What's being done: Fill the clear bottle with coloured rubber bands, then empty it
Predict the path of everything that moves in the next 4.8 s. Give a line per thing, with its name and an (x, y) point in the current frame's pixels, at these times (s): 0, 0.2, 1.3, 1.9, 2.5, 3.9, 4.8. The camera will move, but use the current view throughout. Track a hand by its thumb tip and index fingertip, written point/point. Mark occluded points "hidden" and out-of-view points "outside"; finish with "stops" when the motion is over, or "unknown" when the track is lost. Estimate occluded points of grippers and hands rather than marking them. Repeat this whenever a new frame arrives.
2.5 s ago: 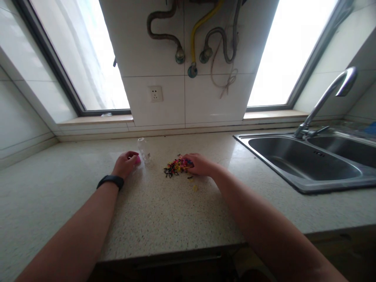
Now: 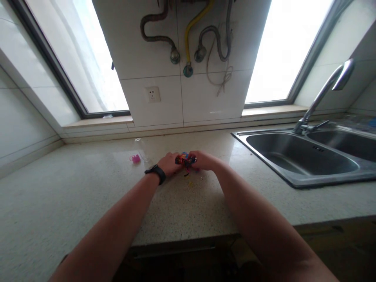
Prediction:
pile of coloured rubber bands: (186, 161) (185, 161) (181, 162) (181, 163) (184, 166) (176, 163) (181, 161)
right hand: (192, 166)/(188, 162) (190, 158)/(188, 154) (185, 170)/(179, 162) (187, 153)/(185, 146) (199, 183)/(186, 159) (178, 174)/(178, 153) (183, 148)/(180, 144)

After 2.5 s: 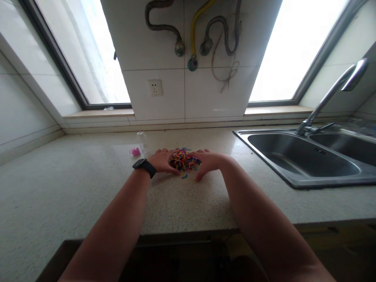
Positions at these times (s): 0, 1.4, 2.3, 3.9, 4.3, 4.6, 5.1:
pile of coloured rubber bands: (184, 161) (176, 158) (182, 156) (181, 158) (180, 159) stops
left hand: (177, 173)/(178, 151) (174, 173)/(169, 149) (177, 152)/(180, 141) (184, 151)/(183, 145) unknown
right hand: (198, 178)/(187, 154) (177, 169)/(178, 148) (184, 143)/(181, 138) (184, 153)/(178, 141) (181, 154)/(179, 148) (183, 148)/(181, 146) (184, 168)/(178, 157)

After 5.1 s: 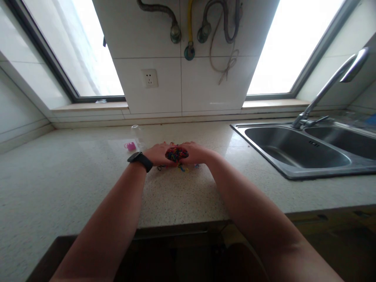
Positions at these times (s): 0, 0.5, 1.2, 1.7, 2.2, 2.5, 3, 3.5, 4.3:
left hand: (175, 165)/(179, 151) (175, 146)/(176, 144) (177, 157)/(173, 143) (177, 150)/(175, 149) (175, 139)/(175, 143) (176, 146)/(176, 148) (167, 134)/(174, 138) (163, 150)/(167, 144) (160, 134)/(175, 141)
right hand: (180, 162)/(174, 151) (182, 146)/(180, 141) (178, 161)/(175, 143) (180, 151)/(178, 145) (180, 137)/(181, 142) (180, 142)/(178, 145) (188, 135)/(182, 138) (183, 137)/(184, 135) (173, 135)/(167, 147)

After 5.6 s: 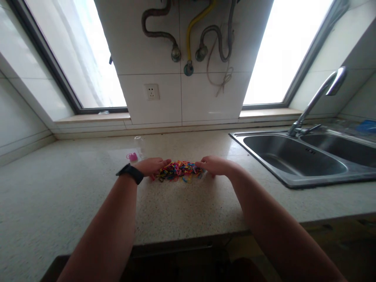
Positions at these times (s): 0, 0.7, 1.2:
pile of coloured rubber bands: (179, 170) (182, 168) (185, 162)
left hand: (172, 162)/(165, 170) (181, 184)/(185, 164) (184, 168)/(185, 158)
right hand: (195, 165)/(201, 171) (186, 185)/(180, 162) (186, 168)/(186, 158)

